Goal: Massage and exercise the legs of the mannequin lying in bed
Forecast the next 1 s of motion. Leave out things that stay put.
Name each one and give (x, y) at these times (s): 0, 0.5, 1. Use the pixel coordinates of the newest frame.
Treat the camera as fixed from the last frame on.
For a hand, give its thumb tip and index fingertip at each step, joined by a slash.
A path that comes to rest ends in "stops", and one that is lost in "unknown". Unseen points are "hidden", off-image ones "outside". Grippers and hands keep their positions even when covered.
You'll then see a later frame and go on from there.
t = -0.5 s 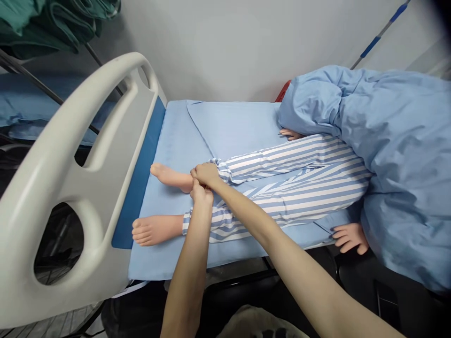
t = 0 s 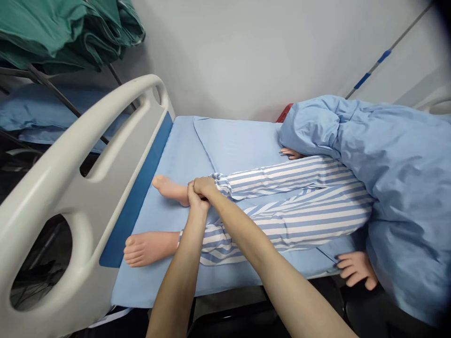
mannequin leg in striped pajamas: (263, 180) (263, 184) (264, 190)
left hand: (190, 180)/(201, 180) (198, 199)/(201, 198) (171, 278)/(163, 272)

